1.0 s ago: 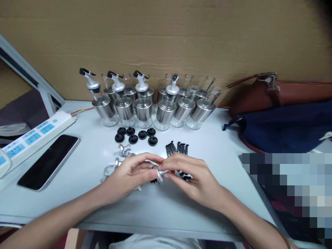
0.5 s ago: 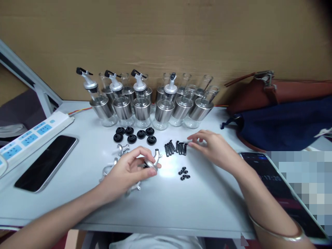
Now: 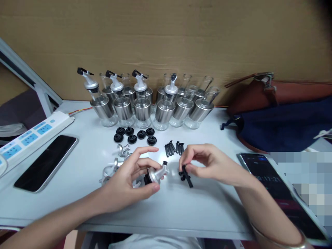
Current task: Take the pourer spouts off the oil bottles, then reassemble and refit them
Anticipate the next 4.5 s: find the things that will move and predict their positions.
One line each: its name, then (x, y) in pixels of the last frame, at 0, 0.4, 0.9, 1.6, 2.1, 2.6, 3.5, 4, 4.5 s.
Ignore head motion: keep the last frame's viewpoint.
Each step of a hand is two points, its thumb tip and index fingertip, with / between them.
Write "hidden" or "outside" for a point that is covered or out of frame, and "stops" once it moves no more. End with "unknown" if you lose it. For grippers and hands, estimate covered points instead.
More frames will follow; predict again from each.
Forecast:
silver pourer spout with black stopper: (156, 175) (160, 183) (160, 182) (159, 188) (160, 202) (158, 183) (158, 182) (157, 177) (157, 178)
black spout lever: (187, 176) (174, 179) (174, 178) (174, 185) (177, 203) (170, 180) (173, 180) (171, 173) (168, 172)
left hand: (158, 182)/(157, 152) (163, 200)/(165, 156) (162, 196)/(171, 167) (164, 211)/(171, 175) (155, 224)/(169, 188) (162, 200)/(170, 166) (162, 195)/(172, 164) (160, 189)/(170, 161) (163, 193)/(169, 161)
right hand: (183, 168)/(189, 168) (172, 172)/(176, 170) (173, 190)/(177, 172) (171, 199)/(177, 180) (177, 220)/(183, 196) (171, 190)/(173, 172) (170, 176)/(178, 175) (168, 187)/(173, 168) (169, 187)/(170, 170)

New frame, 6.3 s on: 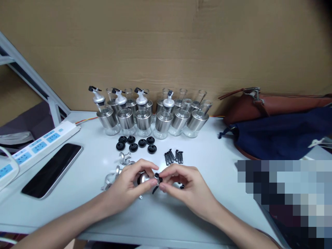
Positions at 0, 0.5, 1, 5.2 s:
silver pourer spout with black stopper: (148, 181) (149, 181) (149, 180) (189, 99)
black spout lever: (157, 184) (160, 182) (161, 180) (191, 91)
right hand: (157, 185)/(158, 180) (160, 182)/(159, 179) (163, 178)/(160, 177) (185, 104)/(185, 88)

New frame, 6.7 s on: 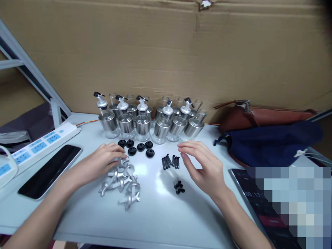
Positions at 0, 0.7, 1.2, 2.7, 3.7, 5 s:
silver pourer spout: hidden (166, 174) (163, 184) (166, 179) (168, 184) (169, 167)
small black nozzle cap: hidden hidden hidden (175, 173) (179, 180) hidden
left hand: (121, 159)/(126, 161) (157, 182)/(168, 184) (155, 191)/(167, 182) (159, 194)/(165, 180) (156, 195)/(168, 180) (125, 142)/(128, 138)
right hand: (184, 154)/(177, 154) (171, 170)/(163, 164) (166, 177)/(168, 181) (173, 177)/(174, 172) (182, 179)/(166, 177) (178, 163)/(170, 163)

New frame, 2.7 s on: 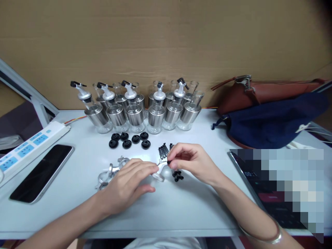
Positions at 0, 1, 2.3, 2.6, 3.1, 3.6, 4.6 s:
silver pourer spout: (160, 170) (162, 175) (162, 159) (162, 157) (160, 154) (161, 151) (156, 167)
small black nozzle cap: (169, 163) (174, 170) hidden hidden hidden hidden hidden
black round rubber stopper: (124, 136) (124, 136) (124, 136) (124, 136) (123, 137) (133, 143) (147, 167)
left hand: (153, 186)/(159, 171) (150, 188)/(162, 171) (118, 136)/(121, 132) (119, 135)/(119, 137) (123, 139)/(123, 137) (124, 143)/(129, 145) (143, 168)/(147, 169)
right hand: (167, 167)/(169, 162) (176, 169)/(160, 168) (172, 152)/(164, 153) (170, 152)/(164, 152) (169, 153)/(165, 150) (166, 151)/(162, 150) (157, 172)/(162, 170)

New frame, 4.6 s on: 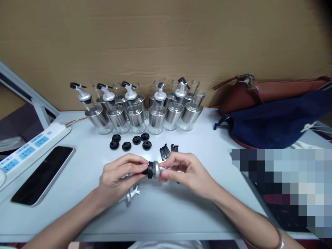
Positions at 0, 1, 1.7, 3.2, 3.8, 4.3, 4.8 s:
silver pourer spout: (158, 169) (158, 171) (154, 168) (154, 173) (153, 178) (153, 166) (150, 163)
black round rubber stopper: (149, 169) (149, 172) (153, 172) (154, 181) (153, 185) (154, 174) (150, 173)
left hand: (144, 171)/(148, 171) (147, 177)/(151, 168) (150, 177)/(151, 169) (150, 187)/(150, 171) (147, 192)/(144, 182) (149, 182)/(151, 168) (148, 176)/(156, 166)
right hand: (159, 174)/(164, 172) (156, 170)/(155, 171) (155, 182)/(151, 168) (161, 190)/(155, 181) (161, 195)/(155, 189) (159, 182)/(161, 174) (161, 175)/(153, 169)

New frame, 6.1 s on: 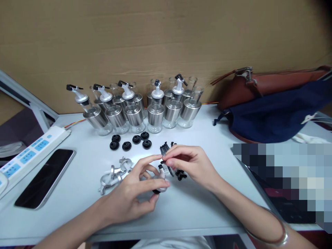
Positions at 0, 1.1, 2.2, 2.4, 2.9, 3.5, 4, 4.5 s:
silver pourer spout: (161, 181) (163, 181) (158, 180) (158, 177) (157, 177) stops
small black nozzle cap: (160, 167) (159, 164) stops
black round rubber stopper: (157, 191) (158, 190) (155, 191) (153, 186) (151, 187) (149, 184) stops
left hand: (152, 189)/(170, 187) (153, 192)/(165, 182) (155, 193)/(162, 184) (152, 187)/(162, 181) (151, 186)/(160, 182) (149, 185)/(158, 183) stops
right hand: (164, 161)/(163, 162) (166, 165)/(155, 171) (170, 178)/(153, 175) (168, 172)/(155, 174) (166, 169)/(154, 177) (167, 172)/(151, 170) (166, 172)/(151, 173) (167, 171)/(159, 173)

